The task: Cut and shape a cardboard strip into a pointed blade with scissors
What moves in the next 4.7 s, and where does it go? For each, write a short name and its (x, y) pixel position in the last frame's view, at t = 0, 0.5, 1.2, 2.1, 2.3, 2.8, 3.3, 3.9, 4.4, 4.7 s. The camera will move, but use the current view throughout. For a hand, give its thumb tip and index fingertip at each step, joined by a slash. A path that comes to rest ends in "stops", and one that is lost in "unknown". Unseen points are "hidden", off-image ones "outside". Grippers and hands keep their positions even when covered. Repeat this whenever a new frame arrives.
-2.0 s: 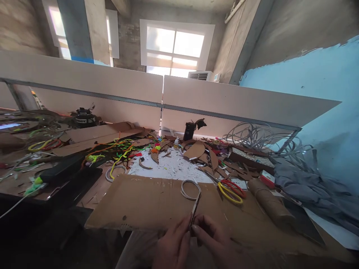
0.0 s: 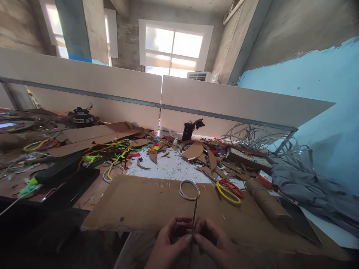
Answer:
left hand: (193, 238)/(192, 223) (193, 239)/(192, 224) (195, 237)/(193, 225) (193, 236)/(196, 236) stops

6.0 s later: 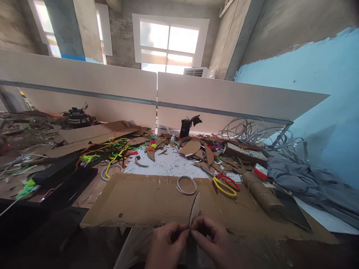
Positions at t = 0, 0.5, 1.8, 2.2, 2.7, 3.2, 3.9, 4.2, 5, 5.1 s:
left hand: (189, 229)/(195, 231) (187, 231)/(195, 235) (187, 229)/(194, 232) (185, 230)/(193, 233) (186, 229)/(193, 232) (183, 230)/(190, 236) stops

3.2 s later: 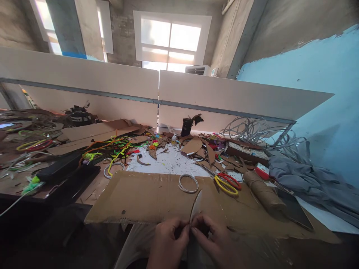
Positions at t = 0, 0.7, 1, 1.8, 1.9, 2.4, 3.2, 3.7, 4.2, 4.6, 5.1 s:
pointed cardboard blade with white covering: (192, 225) (193, 225) (193, 226) (192, 225) (193, 224) (192, 225) (190, 224) (182, 218) (190, 213) (194, 214) (195, 213)
small white tape strip: hidden hidden hidden hidden hidden hidden (199, 218) (199, 207) (198, 195) stops
left hand: (186, 227)/(192, 233) (189, 227)/(195, 231) (187, 227)/(193, 234) (189, 227)/(194, 232) (188, 227)/(194, 232) (187, 226)/(194, 231) (183, 218)/(185, 224) (174, 210)/(177, 215) (187, 215)/(190, 215) (192, 217)/(193, 216) (192, 219)/(192, 213)
right hand: (193, 228)/(193, 233) (194, 229)/(194, 233) (194, 230)/(194, 235) (195, 231)/(194, 234) (195, 230)/(194, 234) (195, 229)/(192, 233) (204, 220)/(206, 225) (221, 196)/(220, 194) (193, 212)/(192, 218) (197, 213)/(195, 218) (198, 217)/(195, 221)

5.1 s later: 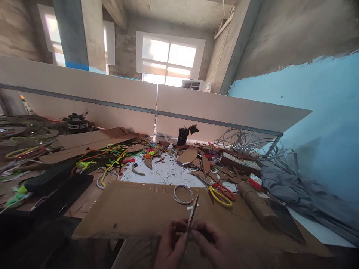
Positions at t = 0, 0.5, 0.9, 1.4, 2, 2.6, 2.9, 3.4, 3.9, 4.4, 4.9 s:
pointed cardboard blade with white covering: (189, 226) (188, 226) (189, 226) (189, 227) (189, 230) (190, 233) stops
left hand: (185, 232)/(186, 226) (186, 235)/(188, 225) (186, 235)/(188, 225) (184, 235)/(188, 224) (186, 236)/(191, 229) (190, 236)/(195, 229) (191, 236)/(195, 230) (190, 236)/(194, 230) stops
right hand: (192, 230)/(189, 235) (191, 229)/(189, 235) (191, 231)/(189, 237) (190, 230)/(189, 237) (191, 231)/(191, 238) (192, 233)/(196, 239) (191, 233)/(195, 239) (193, 233)/(195, 240) (191, 233)/(191, 239) (191, 235)/(190, 241) (192, 235)/(190, 241)

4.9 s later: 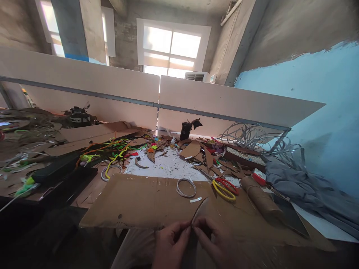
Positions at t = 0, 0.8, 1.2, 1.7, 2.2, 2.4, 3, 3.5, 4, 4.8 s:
pointed cardboard blade with white covering: (192, 226) (192, 227) (193, 227) (192, 228) (192, 226) (192, 226) (193, 215) (175, 157) (171, 144) (173, 139)
left hand: (191, 229)/(196, 224) (191, 229)/(197, 225) (190, 228)/(198, 226) (190, 228)/(198, 225) (191, 228)/(198, 227) (192, 228)/(198, 226) (192, 217)/(198, 214) (177, 149)/(179, 150) (172, 140)/(173, 140) (172, 140)/(173, 140)
right hand: (195, 227)/(193, 233) (194, 229)/(193, 235) (194, 228)/(193, 235) (194, 229)/(193, 235) (194, 228)/(193, 234) (193, 228)/(193, 234) (193, 215)/(193, 222) (179, 150)/(178, 153) (175, 141)/(174, 143) (174, 140)/(174, 143)

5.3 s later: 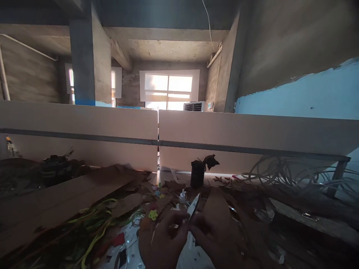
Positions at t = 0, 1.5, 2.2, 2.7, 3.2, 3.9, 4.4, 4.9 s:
pointed cardboard blade with white covering: (189, 220) (179, 223) (183, 224) (184, 225) (186, 226) (182, 219) (192, 219) (191, 219)
left hand: (186, 222)/(189, 217) (175, 209)/(177, 204) (179, 210)/(184, 211) (181, 208)/(186, 211) (180, 208)/(188, 211) (180, 209)/(183, 203) (191, 225)/(193, 211) (191, 225)/(192, 211)
right hand: (190, 224)/(190, 229) (215, 212)/(215, 215) (200, 216)/(201, 221) (195, 217)/(199, 225) (198, 217)/(196, 221) (203, 214)/(207, 222) (192, 220)/(197, 231) (191, 222)/(195, 231)

